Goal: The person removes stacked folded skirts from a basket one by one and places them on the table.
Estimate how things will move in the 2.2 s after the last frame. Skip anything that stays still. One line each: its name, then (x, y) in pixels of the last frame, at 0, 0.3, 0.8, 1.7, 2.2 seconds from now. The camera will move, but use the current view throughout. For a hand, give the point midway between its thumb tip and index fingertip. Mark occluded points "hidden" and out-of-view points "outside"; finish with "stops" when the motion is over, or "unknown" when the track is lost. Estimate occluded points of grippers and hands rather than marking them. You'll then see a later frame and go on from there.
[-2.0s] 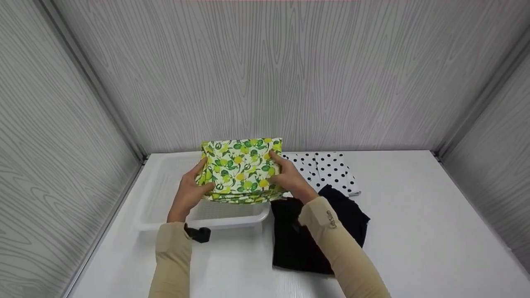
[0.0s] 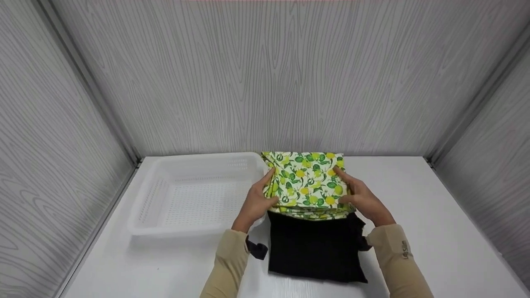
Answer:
folded lemon-print skirt: (307, 184) (318, 188) (335, 195) (359, 206) (378, 213)
left hand: (273, 177) (284, 182) (301, 190) (324, 203) (342, 214)
right hand: (333, 178) (342, 183) (359, 190) (385, 201) (401, 207)

